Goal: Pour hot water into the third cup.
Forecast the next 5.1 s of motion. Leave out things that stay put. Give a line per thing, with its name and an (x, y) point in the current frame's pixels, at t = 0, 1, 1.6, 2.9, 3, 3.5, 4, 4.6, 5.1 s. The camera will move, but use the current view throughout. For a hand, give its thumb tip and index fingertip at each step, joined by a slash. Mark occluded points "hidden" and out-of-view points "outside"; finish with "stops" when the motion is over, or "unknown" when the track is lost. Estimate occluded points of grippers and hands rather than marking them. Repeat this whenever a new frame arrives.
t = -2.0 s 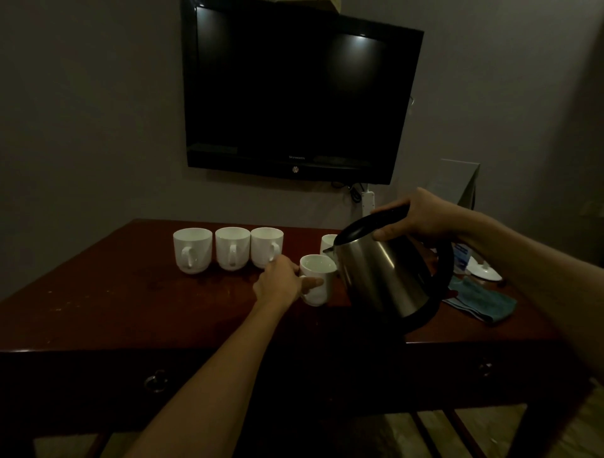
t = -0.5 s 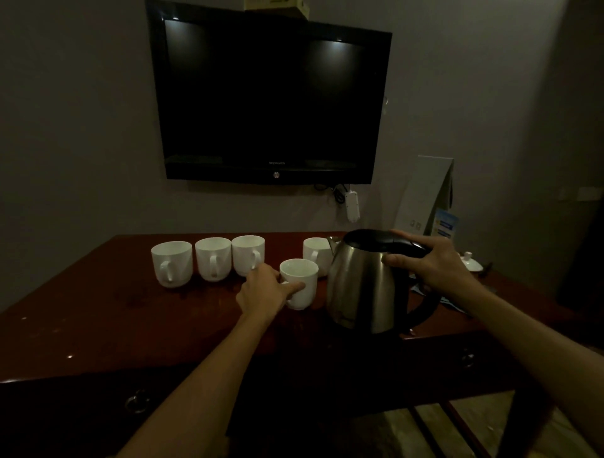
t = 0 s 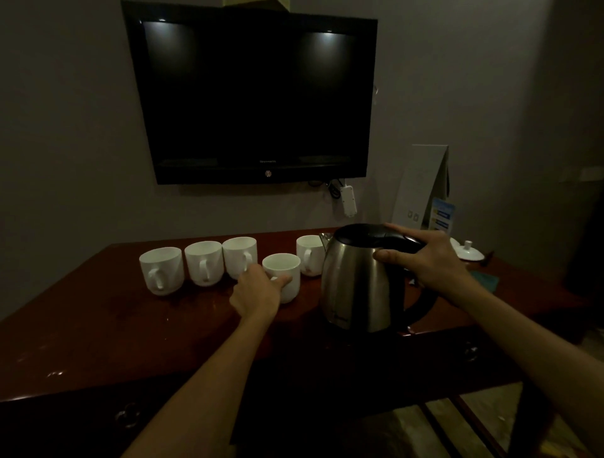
stainless steel electric kettle: (368, 280) (367, 278) (368, 279) (367, 280) (368, 281) (369, 279) (356, 278) (343, 274) (341, 272)
white ceramic cup: (282, 277) (282, 257) (278, 253) stops
white ceramic cup: (240, 257) (240, 257) (240, 257) (249, 277) (254, 282) (272, 290) stops
left hand: (288, 275)/(268, 278) (284, 255)/(265, 256) (278, 242)/(263, 252) (255, 273)/(237, 282) (258, 279)/(239, 287) (269, 292)/(256, 283) (269, 292)/(257, 279) (270, 292)/(259, 283) (271, 294)/(260, 287)
right hand: (383, 256)/(384, 223) (385, 256)/(386, 222) (385, 256)/(385, 223) (384, 256)/(386, 222) (383, 255)/(385, 222) (380, 250)/(376, 220) (359, 243)/(349, 216) (335, 238)/(328, 215) (331, 235)/(321, 213)

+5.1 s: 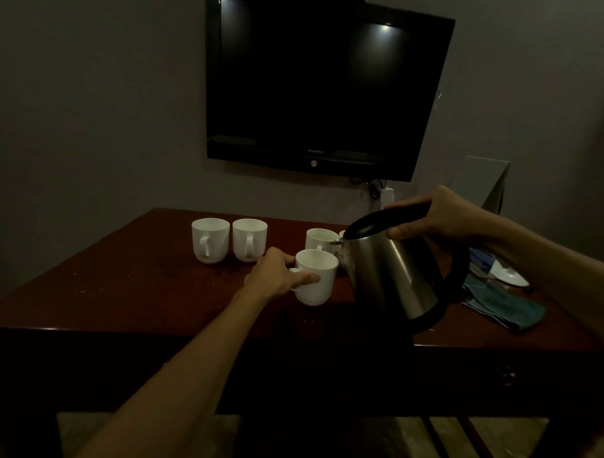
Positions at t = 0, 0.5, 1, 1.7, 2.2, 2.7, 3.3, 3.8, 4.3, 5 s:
stainless steel electric kettle: (397, 270) (393, 269) (392, 269) (394, 269) (385, 267) stops
right hand: (394, 232)/(384, 209) (387, 231)/(376, 211) (386, 231)/(375, 207) (391, 231)/(377, 212) (377, 229)/(364, 211) (373, 227)/(362, 210) stops

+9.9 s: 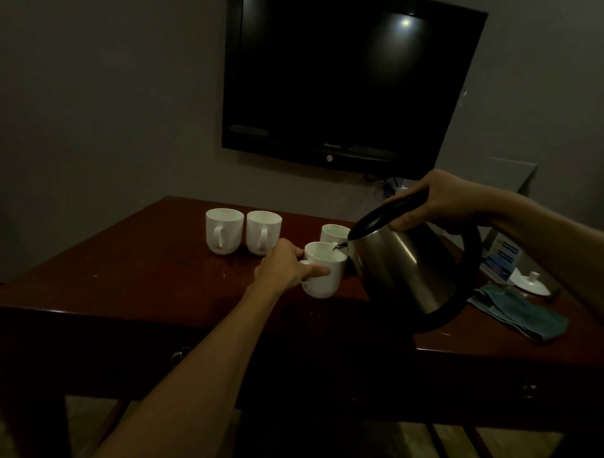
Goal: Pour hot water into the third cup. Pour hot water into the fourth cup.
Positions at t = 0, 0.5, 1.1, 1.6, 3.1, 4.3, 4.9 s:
stainless steel electric kettle: (409, 264) (408, 263) (408, 264) (407, 263) (405, 265) (403, 276) (403, 276)
white ceramic cup: (324, 269) (323, 270) (324, 269) (323, 269) (324, 269) (307, 260) (307, 246)
left hand: (328, 271)/(312, 267) (329, 272)/(314, 267) (328, 271)/(313, 267) (327, 271)/(312, 268) (327, 270)/(312, 264) (316, 257)/(293, 258) (315, 242)/(293, 241)
right hand: (396, 222)/(385, 206) (397, 221)/(384, 206) (395, 222)/(383, 208) (393, 222)/(380, 207) (396, 225)/(384, 207) (431, 255)/(433, 222) (430, 256)/(434, 221)

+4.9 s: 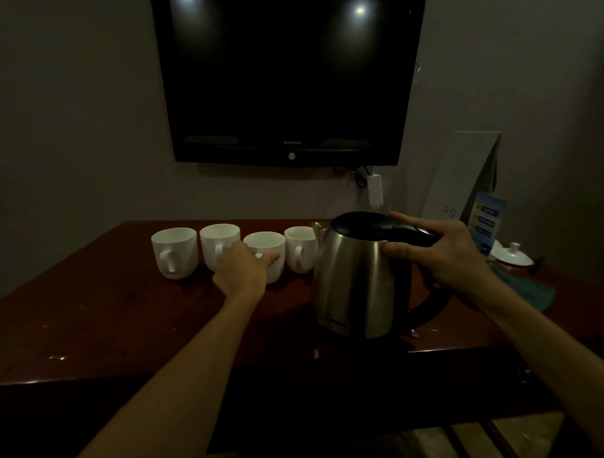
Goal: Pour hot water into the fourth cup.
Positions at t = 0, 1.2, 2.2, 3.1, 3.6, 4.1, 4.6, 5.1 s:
stainless steel electric kettle: (366, 276) (366, 278) (320, 275) (368, 279) (362, 272) (364, 272) stops
white ceramic cup: (265, 257) (261, 245) stops
white ceramic cup: (220, 246) (220, 246) (216, 259) (284, 286) stops
left hand: (275, 250)/(252, 253) (240, 234)/(216, 230) (227, 256)/(194, 249) (287, 291)/(269, 277) (285, 289)/(270, 273) (288, 292)/(265, 282) stops
right hand: (390, 250)/(391, 209) (390, 249)/(389, 209) (340, 246)/(344, 206) (367, 228)/(360, 204) (353, 224)/(342, 207) (345, 226)/(332, 210) (342, 223)/(331, 211) (343, 220)/(333, 210)

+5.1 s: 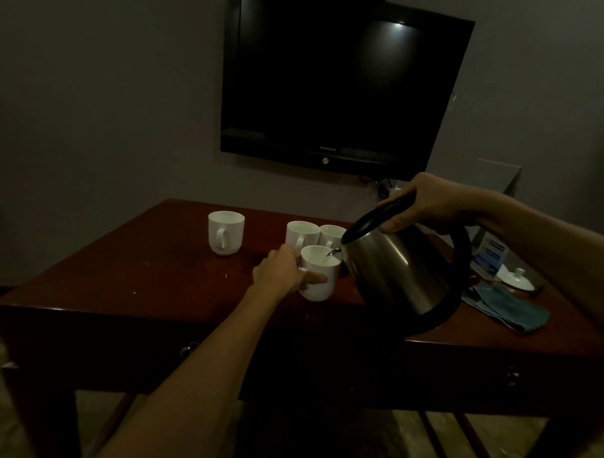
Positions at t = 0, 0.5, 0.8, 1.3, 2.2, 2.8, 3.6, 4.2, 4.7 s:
right hand: (387, 225)/(378, 216) (386, 225)/(377, 215) (385, 225)/(375, 215) (385, 223)/(375, 213) (379, 224)/(372, 215) (380, 222)/(374, 213) (376, 224)/(369, 212) (374, 223)/(369, 212) (370, 223)/(367, 212)

